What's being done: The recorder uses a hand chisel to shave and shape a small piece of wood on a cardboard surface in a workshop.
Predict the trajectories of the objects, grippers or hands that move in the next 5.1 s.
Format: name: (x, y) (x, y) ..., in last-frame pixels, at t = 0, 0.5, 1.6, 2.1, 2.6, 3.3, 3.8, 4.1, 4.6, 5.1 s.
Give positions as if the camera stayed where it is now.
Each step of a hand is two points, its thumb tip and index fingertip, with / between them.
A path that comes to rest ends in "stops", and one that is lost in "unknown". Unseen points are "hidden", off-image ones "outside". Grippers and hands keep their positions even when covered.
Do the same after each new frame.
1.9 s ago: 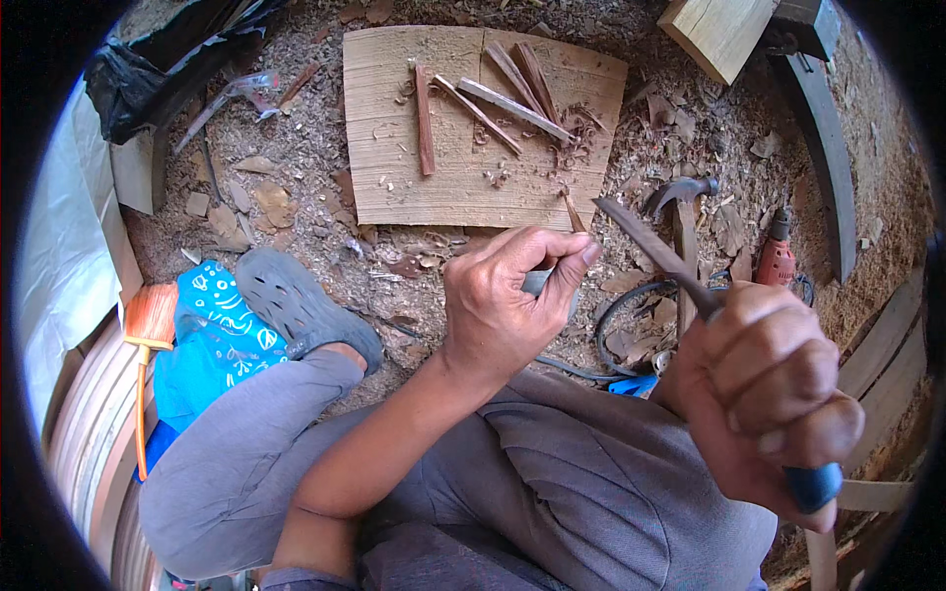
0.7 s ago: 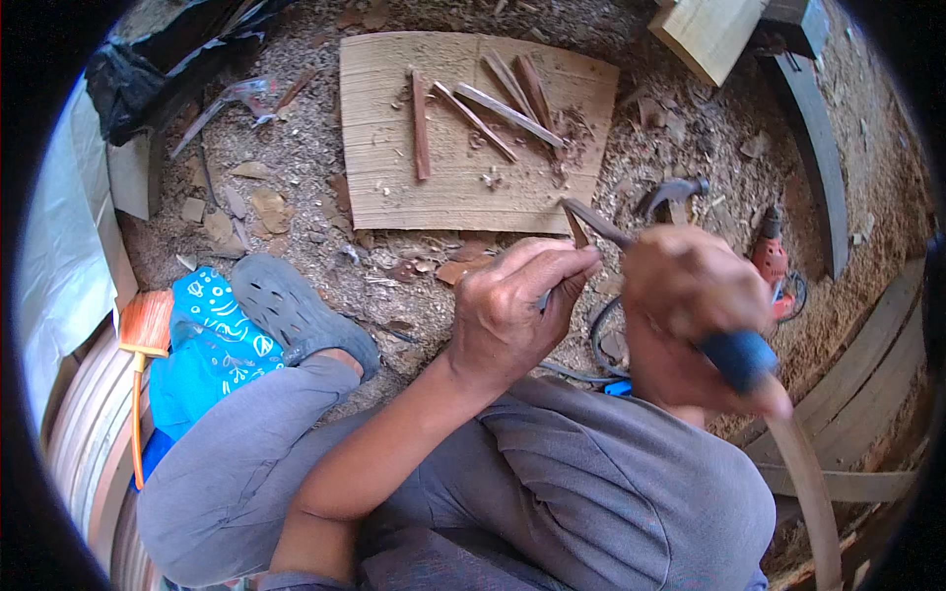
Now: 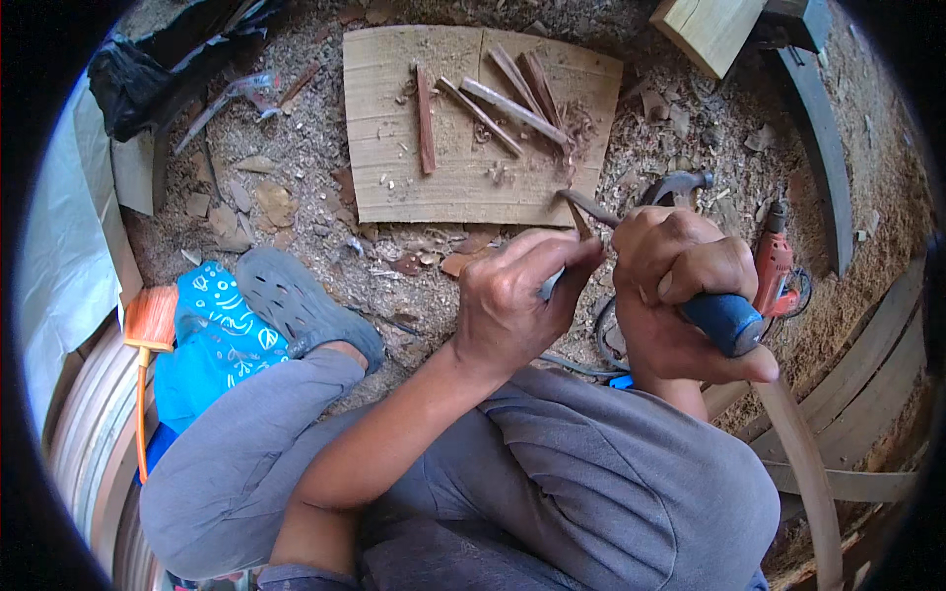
blue-handled chisel: (645, 245) (691, 269) (653, 262) (685, 264) (654, 279) (642, 261) (673, 282) (646, 269) (648, 274) (678, 309)
left hand: (589, 259)/(590, 245) (591, 267)/(579, 258) (595, 262)/(572, 264) (586, 261)/(567, 260) (600, 265)/(572, 268) (599, 263)/(576, 265) (606, 273)/(588, 266) stops
right hand: (775, 428)/(683, 299) (825, 461)/(760, 352) (781, 437)/(688, 323) (825, 457)/(756, 352) (781, 456)/(689, 358) (800, 470)/(708, 361) (803, 485)/(724, 372) (783, 468)/(699, 361) (804, 461)/(710, 360) (793, 519)/(735, 422)

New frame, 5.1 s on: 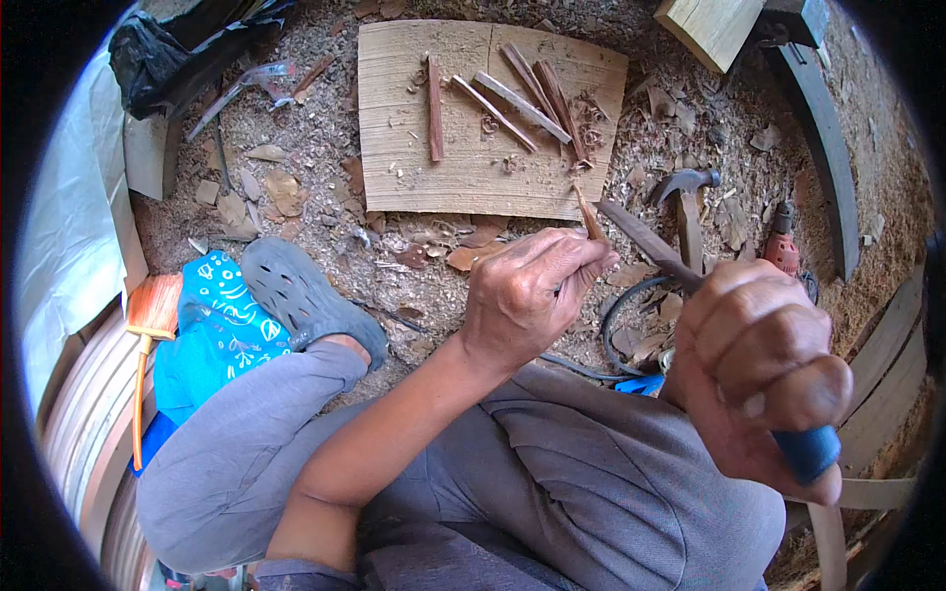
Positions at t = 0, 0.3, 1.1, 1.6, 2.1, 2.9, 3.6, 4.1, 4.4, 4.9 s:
blue-handled chisel: (692, 282) (673, 273) (663, 263) (661, 244) (670, 246) (714, 253) (716, 249) (757, 303) (708, 268) (689, 253)
left hand: (612, 262)/(599, 253) (605, 263)/(597, 254) (614, 257)/(599, 249) (610, 260)/(602, 251) (606, 265)/(598, 255) (591, 256)/(589, 237) (594, 259)/(583, 252) (603, 258)/(593, 251) (598, 261)/(592, 256) (609, 260)/(595, 259)
right hand: (818, 505)/(755, 400) (804, 491)/(725, 379) (784, 443)/(693, 337) (780, 432)/(687, 312) (783, 448)/(706, 327) (859, 445)/(793, 352) (877, 417)/(806, 334) (884, 483)/(833, 395) (867, 481)/(800, 372) (836, 432)/(760, 323)

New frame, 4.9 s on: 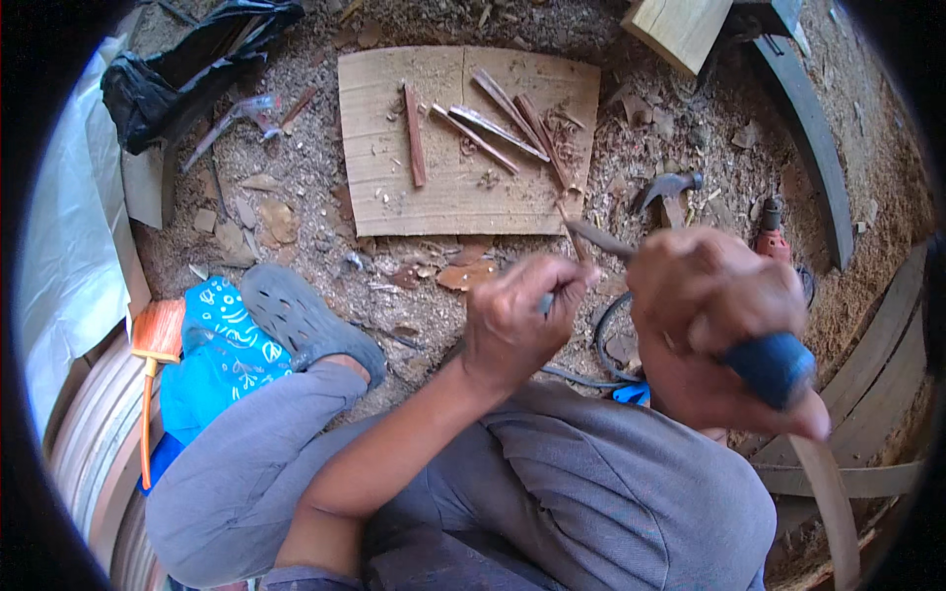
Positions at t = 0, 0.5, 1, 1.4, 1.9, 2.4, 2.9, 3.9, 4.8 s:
blue-handled chisel: (650, 269) (689, 266) (703, 291) (654, 266) (645, 257) (737, 272) (723, 267) (665, 247) (718, 206)
small whittled wooden peg: (576, 241) (571, 237) (575, 246) (578, 243) (577, 242) (560, 238) (558, 237) (551, 211) (570, 248)
left hand: (590, 274)/(576, 274) (588, 269)/(573, 264) (589, 274)/(571, 270) (586, 264)/(568, 264) (590, 270)/(573, 266) (564, 270)/(558, 257) (564, 270)/(550, 260) (515, 223)/(518, 202) (555, 321)/(549, 297)
right hand: (814, 438)/(727, 333) (899, 386)/(800, 361) (881, 448)/(791, 343) (810, 448)/(719, 332) (807, 442)/(715, 316) (885, 450)/(836, 361) (880, 430)/(816, 337) (584, 228)/(596, 189) (672, 175)/(674, 145)

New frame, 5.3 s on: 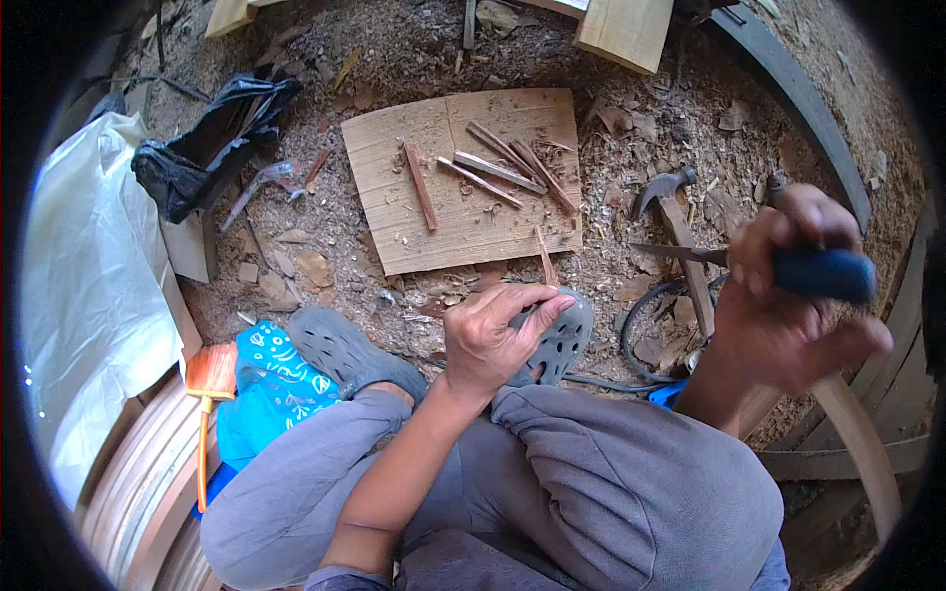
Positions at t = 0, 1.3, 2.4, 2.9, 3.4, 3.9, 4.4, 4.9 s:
blue-handled chisel: (732, 259) (565, 271) (623, 253) (564, 284) (557, 277) (655, 235) (687, 248) (628, 233)
small whittled wooden peg: (548, 269) (543, 259) (551, 260) (549, 257) (546, 256) (548, 257) (540, 240) (533, 223)
left hand: (563, 301)/(551, 288) (571, 281)/(550, 288) (577, 284)/(558, 285) (570, 274)/(548, 275) (567, 272)/(549, 276) (573, 284)/(557, 279) (541, 279)/(529, 272) (493, 262)/(486, 249)
right hand: (884, 349)/(798, 204) (762, 418)/(632, 339) (815, 327)/(711, 281) (710, 416)/(611, 338) (694, 398)/(602, 328) (839, 310)/(748, 277) (854, 363)/(773, 308) (556, 221)/(556, 188)

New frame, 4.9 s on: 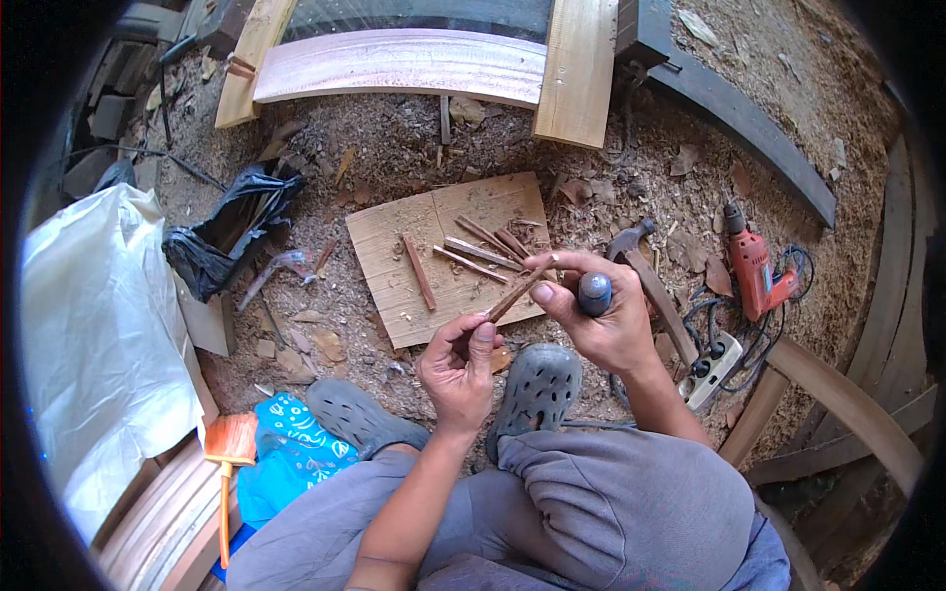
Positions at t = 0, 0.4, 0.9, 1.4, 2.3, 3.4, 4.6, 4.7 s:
blue-handled chisel: (594, 291) (587, 296) (583, 285) (637, 250) (622, 336) (586, 319) (536, 331) (580, 336)
small whittled wooden peg: (517, 293) (520, 289) (526, 293) (519, 321) (525, 314) (533, 316) (524, 316) (524, 311)
left hand: (488, 328)/(481, 317) (500, 325)/(503, 313) (514, 341)/(509, 315) (526, 351)/(519, 340) (543, 339)/(533, 336) (555, 338)/(543, 339) (544, 329)/(530, 334) (542, 330)/(528, 335)
right hand: (534, 290)/(533, 262) (531, 299)/(529, 278) (530, 296)/(534, 289) (581, 243)/(579, 237) (808, 476)/(709, 386) (809, 403)/(682, 331) (705, 436)/(604, 339) (752, 462)/(636, 363)

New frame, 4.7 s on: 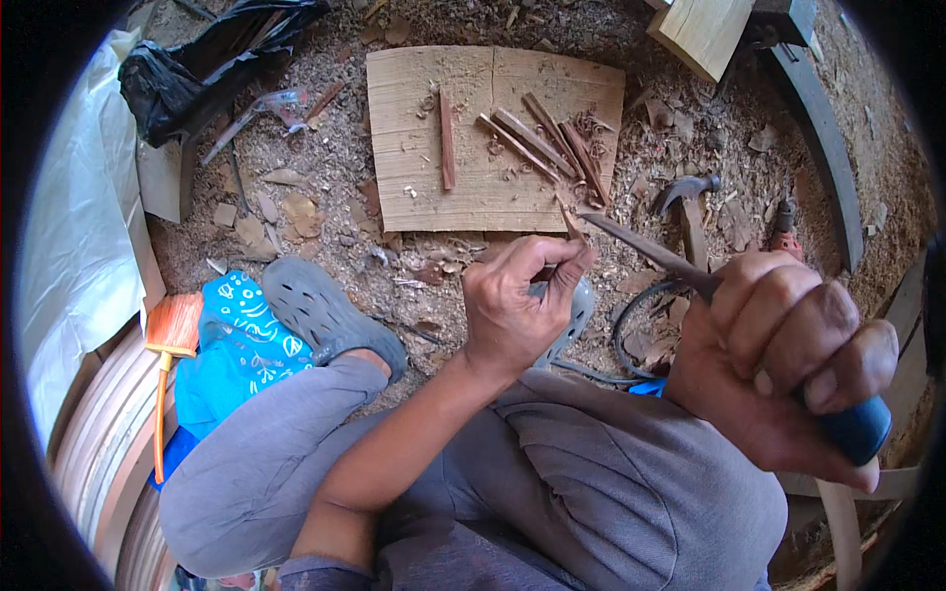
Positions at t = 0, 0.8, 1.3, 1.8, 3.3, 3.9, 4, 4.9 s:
blue-handled chisel: (707, 285) (724, 262) (699, 250) (688, 244) (664, 268) (654, 248) (694, 269) (696, 266)
right hand: (840, 492)/(799, 351) (871, 482)/(849, 358) (882, 428)/(821, 307) (888, 413)/(813, 298) (822, 500)/(769, 367) (819, 481)/(762, 366) (828, 465)/(756, 338) (867, 471)/(811, 338)

